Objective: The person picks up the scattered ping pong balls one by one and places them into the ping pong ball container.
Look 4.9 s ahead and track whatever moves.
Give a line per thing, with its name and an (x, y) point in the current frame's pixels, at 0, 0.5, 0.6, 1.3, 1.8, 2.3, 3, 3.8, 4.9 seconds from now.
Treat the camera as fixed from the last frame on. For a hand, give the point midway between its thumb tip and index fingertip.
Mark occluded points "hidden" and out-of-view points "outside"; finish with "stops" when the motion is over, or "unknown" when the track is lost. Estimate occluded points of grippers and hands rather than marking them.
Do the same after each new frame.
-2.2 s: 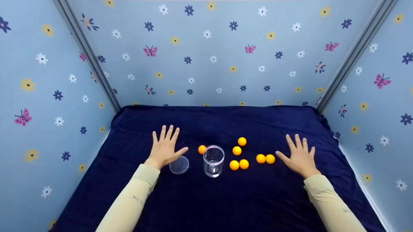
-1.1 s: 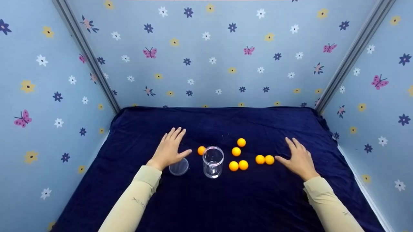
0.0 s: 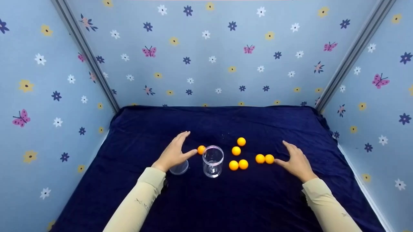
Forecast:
clear plastic container: (213, 162) (213, 162) (213, 162) (213, 162) (213, 162) (213, 162) (213, 162) (216, 168) (216, 170)
left hand: (189, 138) (194, 141) (194, 141) (200, 146) (203, 150) (206, 152) (210, 154) (213, 161) (213, 164)
right hand: (274, 148) (273, 150) (272, 150) (271, 151) (269, 151) (268, 151) (266, 153) (264, 153) (262, 155)

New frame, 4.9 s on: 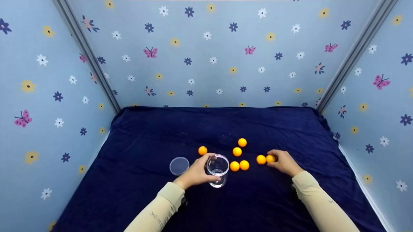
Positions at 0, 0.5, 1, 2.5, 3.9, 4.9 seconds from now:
orange ping pong ball: (271, 159) (272, 156) (273, 153) (262, 156) (247, 159) (237, 159)
right hand: (263, 156) (265, 152) (265, 149) (254, 153) (240, 156) (230, 157)

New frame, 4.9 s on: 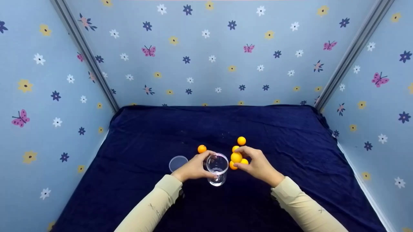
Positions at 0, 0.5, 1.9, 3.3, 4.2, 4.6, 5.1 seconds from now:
orange ping pong ball: (236, 157) (231, 159) (223, 163) (221, 174) stops
right hand: (229, 156) (224, 157) (217, 161) (219, 159) (234, 154) (240, 153) (248, 152)

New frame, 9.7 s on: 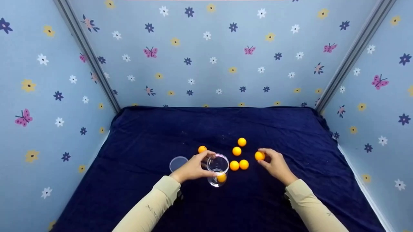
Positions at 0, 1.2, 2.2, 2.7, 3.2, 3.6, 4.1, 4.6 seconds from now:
orange ping pong ball: (259, 156) (252, 157) (245, 158) (241, 158) (239, 158) (236, 158) (233, 158) (229, 160)
right hand: (254, 153) (246, 155) (239, 156) (235, 156) (233, 155) (230, 155) (226, 155) (223, 158)

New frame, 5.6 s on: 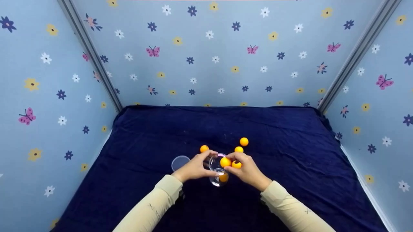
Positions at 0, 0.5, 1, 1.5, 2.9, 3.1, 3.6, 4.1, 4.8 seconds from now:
orange ping pong ball: (226, 162) (225, 163) (215, 170) stops
right hand: (221, 160) (220, 161) (223, 160) (235, 154) (240, 161) stops

